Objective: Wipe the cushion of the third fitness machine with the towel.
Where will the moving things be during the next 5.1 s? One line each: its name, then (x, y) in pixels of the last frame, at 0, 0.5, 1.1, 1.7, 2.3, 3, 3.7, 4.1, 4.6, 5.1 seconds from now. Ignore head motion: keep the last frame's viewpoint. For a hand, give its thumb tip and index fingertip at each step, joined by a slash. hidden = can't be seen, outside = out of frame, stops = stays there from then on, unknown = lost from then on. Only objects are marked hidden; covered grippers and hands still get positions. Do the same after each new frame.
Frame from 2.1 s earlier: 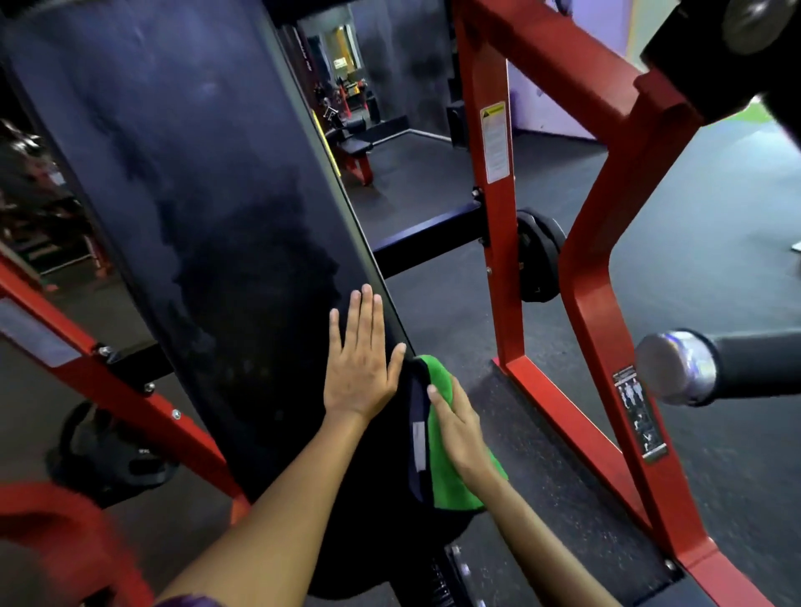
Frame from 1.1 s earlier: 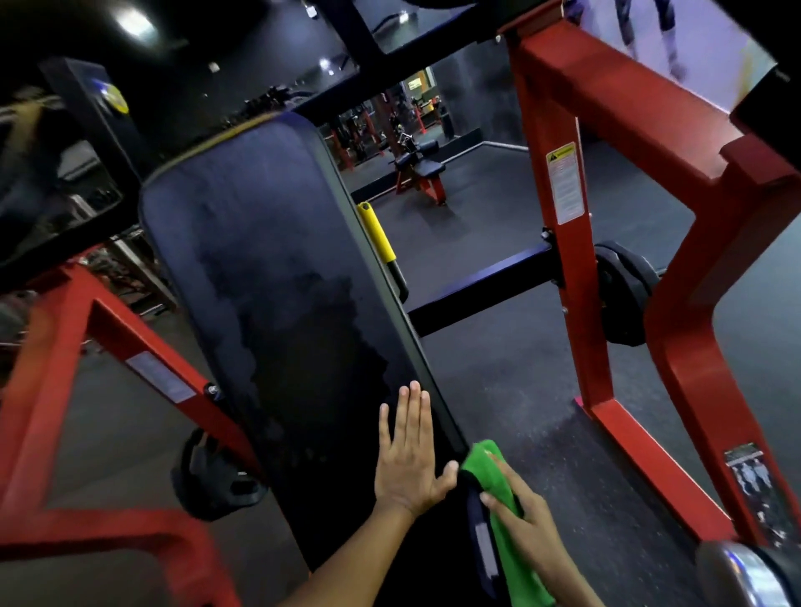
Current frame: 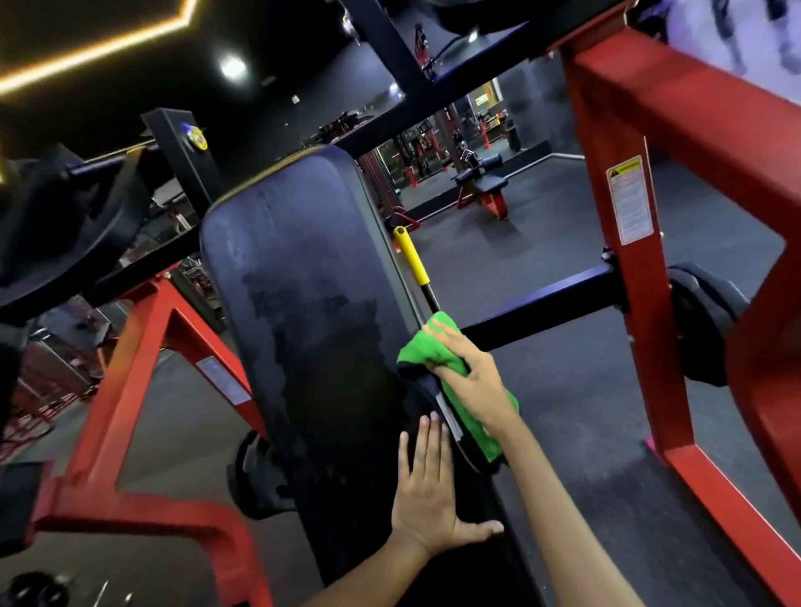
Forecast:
green towel with dark edging: (457, 388) (503, 514) outside outside outside outside outside outside outside outside
left hand: (502, 501)/(433, 412) (503, 529)/(440, 414) outside outside outside outside outside outside outside outside
right hand: (430, 370)/(426, 327) (482, 489)/(482, 452) outside outside outside outside outside outside outside outside

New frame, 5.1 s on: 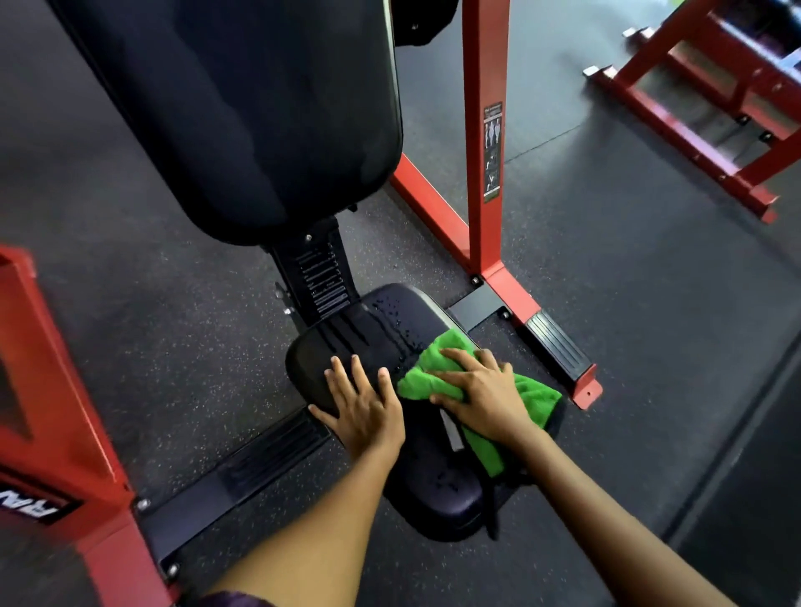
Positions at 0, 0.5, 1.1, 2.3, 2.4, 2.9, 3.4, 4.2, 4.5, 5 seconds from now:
green towel with dark edging: (481, 403) (489, 373) (450, 342) (427, 315) (412, 319) (391, 325) (371, 336) (425, 363) (477, 360) (491, 427)
left hand: (379, 372)/(349, 356) (373, 377)/(351, 352) (379, 377)/(354, 355) (377, 374)/(352, 352) (376, 374)/(351, 352) (375, 379)/(354, 358) (379, 386)/(354, 360) (382, 367)/(328, 350) (385, 368)/(329, 355) (366, 408)/(356, 391)
right hand: (429, 393)/(429, 367) (443, 361)/(443, 342) (407, 335)/(404, 312) (391, 306)/(388, 286) (370, 319)/(365, 299) (346, 330)/(339, 307) (334, 347)/(316, 324) (380, 378)/(360, 353) (431, 366)/(418, 335) (437, 439)/(417, 404)

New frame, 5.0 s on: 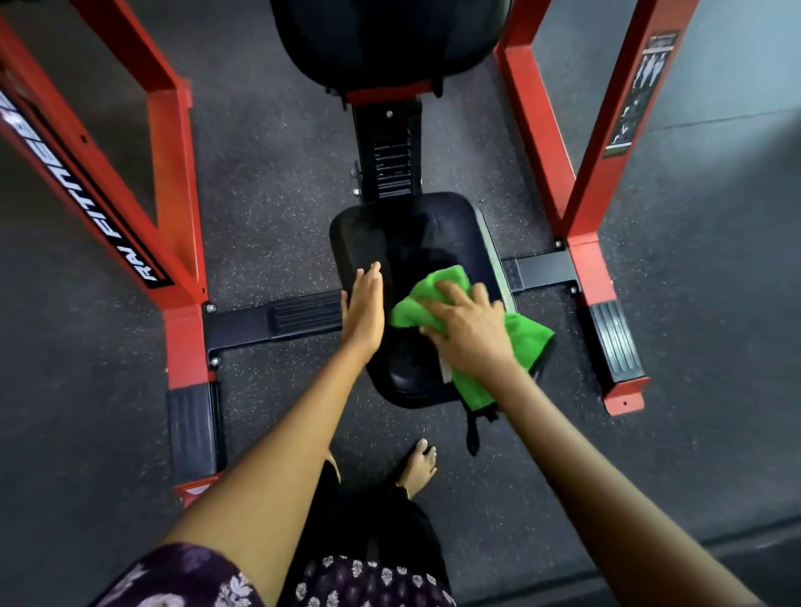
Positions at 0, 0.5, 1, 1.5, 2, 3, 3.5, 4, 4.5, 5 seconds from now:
green towel with dark edging: (473, 335) (462, 360) (486, 381) (451, 380) (434, 348) (419, 275) (407, 259) (376, 261) (374, 281) (368, 273)
left hand: (373, 273)/(374, 263) (361, 276)/(377, 273) (364, 292)/(377, 281) (317, 330)/(349, 314) (313, 354)/(345, 329) (358, 320)/(321, 338) (352, 322)/(317, 341) (373, 316)/(336, 345) (384, 305)/(331, 343) (389, 304)/(338, 341)
right hand: (419, 322)/(416, 289) (411, 363)/(407, 327) (443, 383)/(438, 342) (394, 380)/(387, 349) (386, 360)/(371, 333) (385, 294)/(367, 276) (380, 283)/(353, 267) (336, 291)/(326, 271) (337, 332)/(326, 321) (336, 315)/(320, 302)

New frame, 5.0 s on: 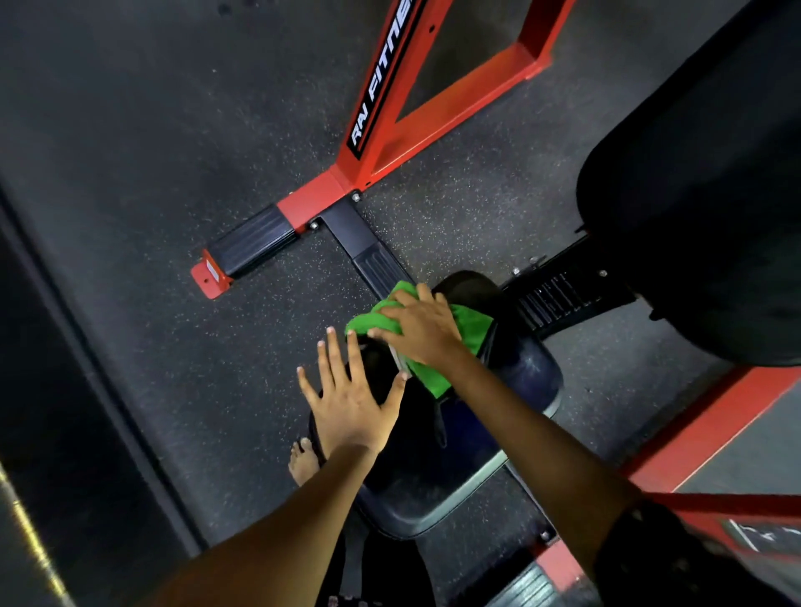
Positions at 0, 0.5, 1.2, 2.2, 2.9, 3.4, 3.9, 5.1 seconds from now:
green towel with dark edging: (427, 334) (480, 302) (490, 356) (450, 400) (410, 537) (408, 530) (405, 552) (499, 455)
left hand: (401, 372)/(348, 340) (400, 368)/(357, 344) (400, 371)/(357, 345) (366, 359)/(365, 345) (266, 370)/(325, 374) (290, 364)/(329, 369) (384, 443)/(371, 392) (491, 409)/(496, 390)
right hand: (370, 326)/(380, 303) (448, 267)/(468, 253) (444, 335)/(481, 304) (411, 373)/(434, 340) (380, 544)/(357, 494) (374, 531)/(354, 488) (399, 525)/(446, 502) (517, 434)/(530, 430)

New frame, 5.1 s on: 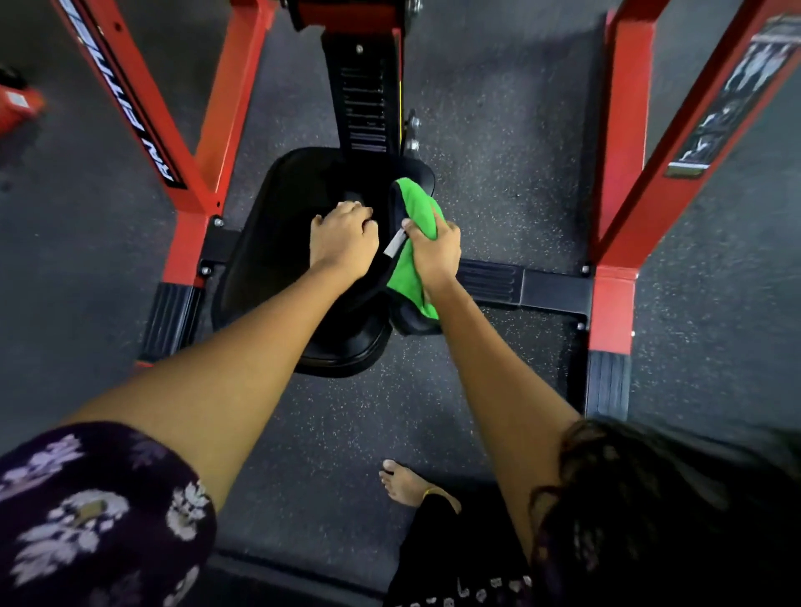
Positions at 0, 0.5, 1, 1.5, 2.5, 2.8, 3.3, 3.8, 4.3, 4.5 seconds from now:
green towel with dark edging: (416, 253) (427, 214) (432, 202) (428, 195) (393, 185) (384, 171) (358, 159) (356, 196) (376, 217) (332, 256)
left hand: (363, 217)/(365, 206) (375, 205)/(358, 171) (374, 203)/(361, 177) (376, 202)/(361, 176) (318, 217)/(272, 189) (304, 219)/(272, 187) (312, 202)/(257, 180) (267, 177)/(253, 180) (201, 231)/(239, 224) (189, 228)/(231, 222)
right hand: (402, 218)/(423, 214) (416, 185)/(429, 185) (416, 167)/(426, 164) (410, 155)/(423, 154) (342, 193)/(336, 163) (336, 169)/(333, 144) (310, 154)/(311, 133) (295, 210)/(287, 181) (323, 215)/(326, 184) (268, 264)/(262, 230)

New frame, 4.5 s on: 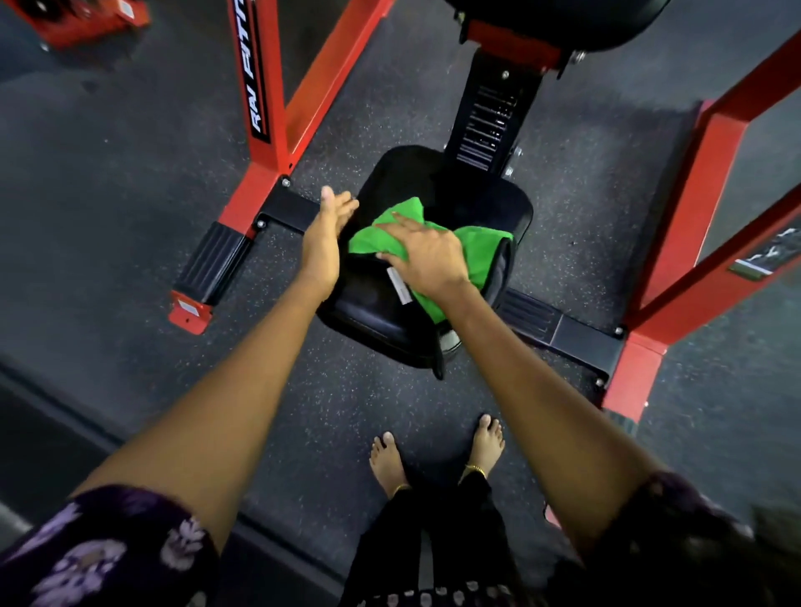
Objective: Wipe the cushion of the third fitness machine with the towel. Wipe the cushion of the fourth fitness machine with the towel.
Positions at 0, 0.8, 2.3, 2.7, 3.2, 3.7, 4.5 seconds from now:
green towel with dark edging: (434, 258) (361, 303) hidden hidden outside outside outside
left hand: (323, 195)/(351, 199) (340, 299)/(347, 292) unknown
right hand: (377, 248)/(378, 215) (394, 200)/(374, 232) unknown

